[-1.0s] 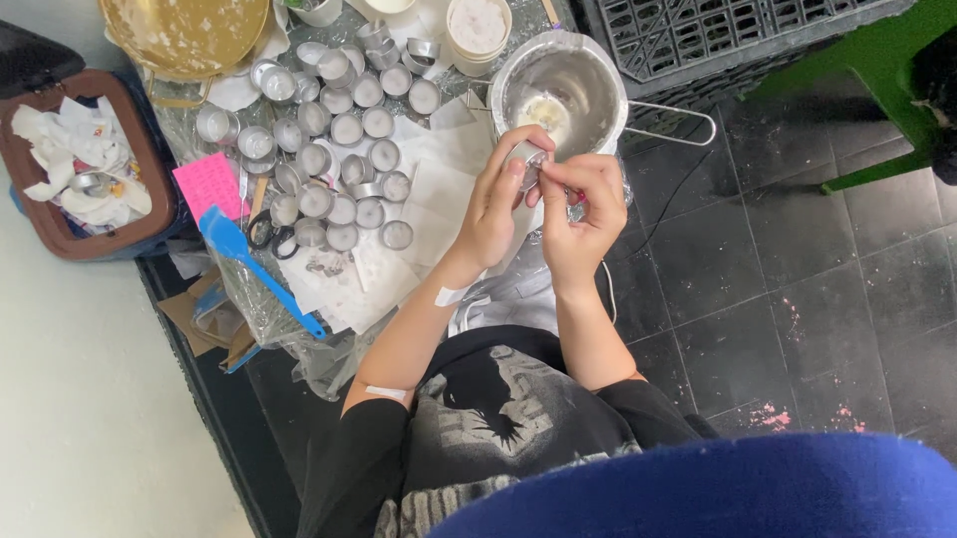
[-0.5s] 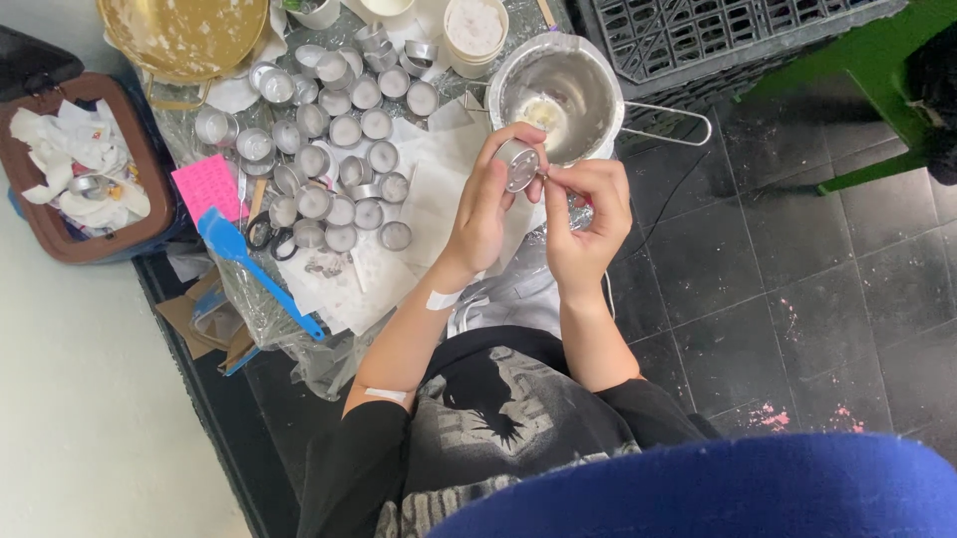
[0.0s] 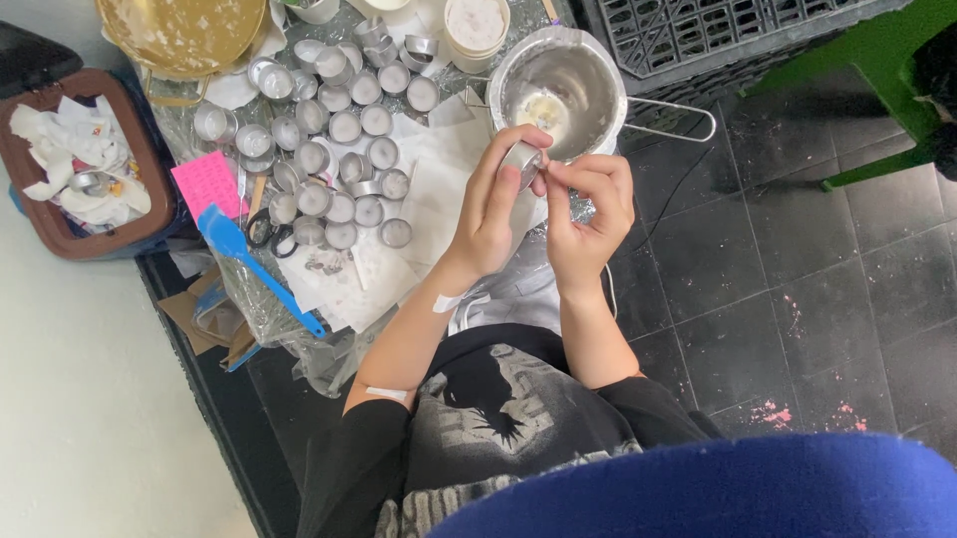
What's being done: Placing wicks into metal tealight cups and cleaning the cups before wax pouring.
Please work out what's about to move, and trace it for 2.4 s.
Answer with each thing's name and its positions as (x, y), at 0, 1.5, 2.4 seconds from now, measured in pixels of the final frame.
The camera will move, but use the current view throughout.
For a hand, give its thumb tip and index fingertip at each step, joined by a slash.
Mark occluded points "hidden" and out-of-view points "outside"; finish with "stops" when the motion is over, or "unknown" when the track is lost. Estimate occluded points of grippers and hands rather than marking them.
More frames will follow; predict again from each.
metal tealight cup with wick: (520, 163) (486, 198) (461, 225)
left hand: (513, 163)/(544, 141) (482, 220)/(483, 160) (456, 256)/(458, 189)
right hand: (547, 170)/(554, 168) (579, 112)/(583, 110) (569, 154)/(568, 148)

